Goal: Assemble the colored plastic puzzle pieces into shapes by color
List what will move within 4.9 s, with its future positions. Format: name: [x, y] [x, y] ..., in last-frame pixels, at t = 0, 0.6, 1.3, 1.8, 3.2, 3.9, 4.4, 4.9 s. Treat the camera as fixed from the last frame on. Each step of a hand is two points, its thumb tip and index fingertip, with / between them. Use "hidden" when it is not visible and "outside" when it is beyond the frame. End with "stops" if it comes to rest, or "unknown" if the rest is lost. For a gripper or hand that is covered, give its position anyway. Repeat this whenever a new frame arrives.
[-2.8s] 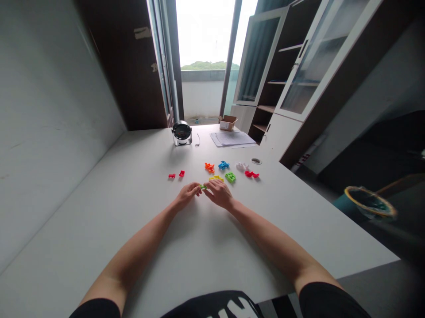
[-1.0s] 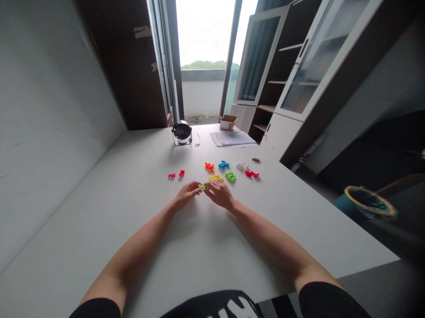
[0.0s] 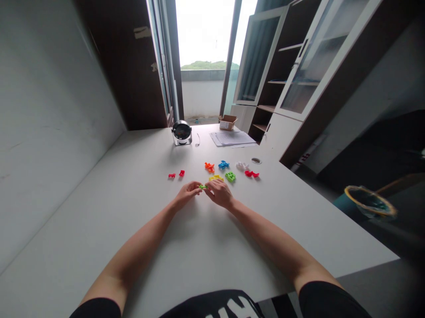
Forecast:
green plastic puzzle piece: [202, 186] [202, 188] [203, 187] [201, 187] [233, 175] [233, 175] [232, 174] hidden
left hand: [202, 190]/[204, 187] [203, 190]/[204, 188] [201, 187]/[202, 189] [202, 188]/[202, 189] [200, 189]/[202, 191] [193, 185]/[196, 186] [184, 184]/[185, 176] [186, 186]/[189, 177]
right hand: [204, 189]/[206, 190] [204, 189]/[208, 191] [205, 190]/[205, 189] [203, 191]/[204, 188] [234, 173]/[234, 172] [236, 174]/[236, 171] [231, 174]/[228, 173] [225, 175]/[222, 175]

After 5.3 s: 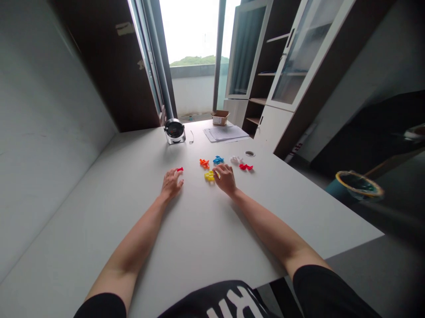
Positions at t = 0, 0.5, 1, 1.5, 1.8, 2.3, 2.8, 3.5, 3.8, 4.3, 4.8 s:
red plastic puzzle piece: [180, 170] [183, 176] [182, 179] [192, 177] [197, 181] stops
left hand: [183, 180]/[184, 172] [183, 182]/[186, 179] [183, 182]/[185, 180] [192, 178]/[190, 175] [196, 181]/[196, 180] [197, 182]/[197, 181] [197, 185]/[197, 183] [195, 182]/[196, 180] [194, 182]/[196, 181] [197, 184]/[199, 181] [198, 186]/[200, 181]
right hand: [215, 172]/[213, 172] [213, 174]/[211, 175] [208, 176]/[206, 177] [202, 184]/[198, 178] [201, 185]/[196, 180] [201, 184]/[201, 184] [202, 184]/[203, 185] [200, 185]/[200, 183] [199, 187]/[199, 182] [202, 187]/[202, 185] [200, 186]/[205, 187]

